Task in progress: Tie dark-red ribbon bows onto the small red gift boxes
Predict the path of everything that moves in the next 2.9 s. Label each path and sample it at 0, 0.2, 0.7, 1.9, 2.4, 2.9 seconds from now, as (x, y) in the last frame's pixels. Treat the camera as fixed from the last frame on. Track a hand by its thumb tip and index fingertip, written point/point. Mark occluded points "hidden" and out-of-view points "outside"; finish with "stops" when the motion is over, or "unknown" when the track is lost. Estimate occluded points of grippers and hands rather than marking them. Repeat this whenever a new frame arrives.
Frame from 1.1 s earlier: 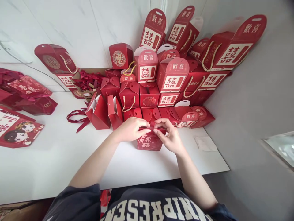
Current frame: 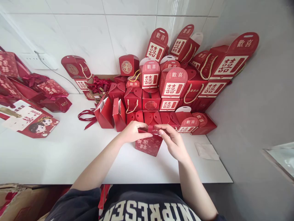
red floral gift box with white lettering: (148, 144) (148, 147) (126, 155) (36, 116) stops
left hand: (152, 135)/(151, 133) (151, 139)/(148, 140) (119, 159)/(120, 151) (54, 123)/(37, 127) unknown
right hand: (160, 130)/(155, 126) (161, 134)/(158, 136) (158, 140)/(157, 143) (155, 139)/(154, 143) (154, 140)/(154, 144) (154, 141)/(154, 145)

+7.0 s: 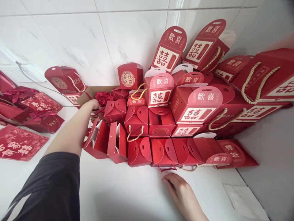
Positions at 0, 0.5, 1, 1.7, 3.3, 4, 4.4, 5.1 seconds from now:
white folded card with cartoon couple: hidden hidden hidden hidden (92, 96) (189, 214) outside (180, 200)
right hand: (168, 180)/(164, 184) (168, 179)/(164, 183) (167, 179)/(164, 183) (167, 180)/(164, 184) (168, 180)/(164, 184) (171, 206)/(168, 182) (170, 217)/(164, 195) (183, 215)/(180, 212)

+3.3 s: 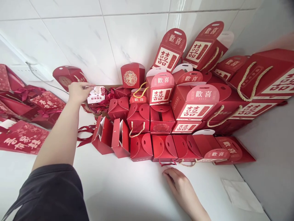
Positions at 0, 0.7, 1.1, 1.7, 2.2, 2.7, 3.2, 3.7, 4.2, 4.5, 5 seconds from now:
small red gift box with window: (103, 135) (103, 135) (103, 135) (103, 135) (94, 138) (124, 205) (168, 187) (167, 198) (167, 186) (165, 176) (164, 183)
white folded card with cartoon couple: (96, 95) (185, 195) (177, 209) (178, 187) (182, 184) outside outside outside (182, 220) (220, 167) (169, 170)
left hand: (93, 87)/(91, 86) (157, 183)/(172, 188) outside/(176, 198) (129, 175)/(131, 169) (91, 145)/(82, 143) (105, 207)/(106, 193) (159, 202)/(161, 182) (152, 196)/(160, 193) (156, 178)/(159, 171) (154, 169)/(162, 173) (147, 173)/(153, 183)
right hand: (168, 174)/(164, 177) (169, 192)/(167, 171) (169, 202)/(164, 184) (180, 200)/(177, 198) (186, 197)/(183, 195) outside outside/(173, 219) outside outside (233, 176)/(256, 165) (180, 169)/(174, 156)

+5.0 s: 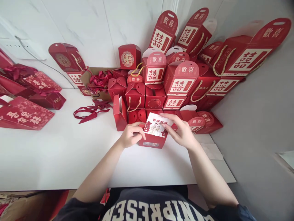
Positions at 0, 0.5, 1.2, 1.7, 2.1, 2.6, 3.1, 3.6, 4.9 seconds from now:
small red gift box with window: (153, 138) (152, 139) (154, 140) (153, 140) (152, 142) (152, 142) (153, 141) (154, 142) (152, 145)
white folded card with cartoon couple: (157, 125) (152, 135) (153, 135) (153, 136) (152, 136) (152, 136) (154, 135) (154, 136) (152, 142)
left hand: (140, 135)/(145, 140) (149, 134)/(153, 123) (150, 136)/(152, 122) (149, 136)/(152, 123) (149, 135)/(152, 124) (148, 134)/(151, 122) (150, 136)/(152, 123) (151, 135)/(153, 123) (99, 105)/(97, 105)
right hand: (164, 125)/(161, 115) (158, 134)/(152, 126) (161, 134)/(155, 128) (160, 135)/(155, 129) (160, 133)/(155, 127) (158, 133)/(154, 126) (161, 133)/(159, 129) (162, 132)/(160, 128) (158, 137)/(157, 137)

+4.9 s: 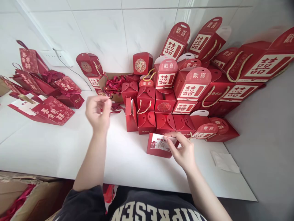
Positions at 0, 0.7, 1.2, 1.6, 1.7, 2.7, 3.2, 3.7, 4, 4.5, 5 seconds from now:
small red gift box with window: (160, 146) (155, 138) (156, 138) (156, 138) (157, 139) (167, 142) stops
white folded card with cartoon couple: (161, 142) (156, 135) (157, 135) (157, 135) (157, 136) (169, 139) stops
dark-red handle strap: hidden hidden hidden hidden (113, 110) (168, 130) (168, 127) (169, 126) (171, 124) (168, 124) (173, 127)
right hand: (166, 139)/(166, 139) (167, 141)/(166, 140) (166, 140)/(165, 140) (166, 140)/(165, 140) (166, 140)/(165, 140) (172, 135)/(171, 137) (170, 130)/(170, 127) (172, 127)/(171, 125) (175, 125)/(170, 126) (171, 127)/(170, 130) (181, 119)/(173, 123)

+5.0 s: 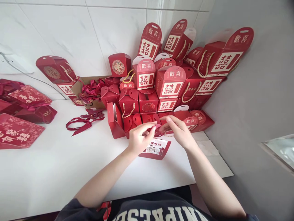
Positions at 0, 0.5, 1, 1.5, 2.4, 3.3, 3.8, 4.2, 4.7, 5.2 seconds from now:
small red gift box with window: (155, 150) (156, 149) (153, 146) (153, 143) (151, 140) (150, 142) (151, 142) (153, 143) (152, 147) (149, 150)
white folded card with cartoon couple: (156, 146) (156, 145) (152, 140) (152, 140) (150, 137) (148, 139) (149, 139) (151, 140) (152, 145) (148, 146)
dark-red handle strap: (159, 128) (165, 126) (176, 132) (165, 134) (168, 131) (168, 127) (167, 129) (160, 128) (157, 135) (148, 133)
left hand: (155, 129)/(157, 126) (157, 140)/(152, 133) (155, 141)/(156, 136) (156, 141)/(157, 136) (155, 143)/(158, 136) (154, 144)/(157, 137) (155, 144)/(157, 137) (154, 143)/(156, 139) (156, 145)/(153, 143) (145, 143)/(143, 142)
right hand: (166, 119)/(159, 123) (165, 133)/(167, 133) (161, 150)/(161, 150) (162, 150)/(161, 147) (161, 142)/(162, 143) (162, 143)/(164, 145) (163, 143)/(163, 147) (158, 140)/(163, 137) (161, 143)/(160, 142) (156, 135)/(153, 136)

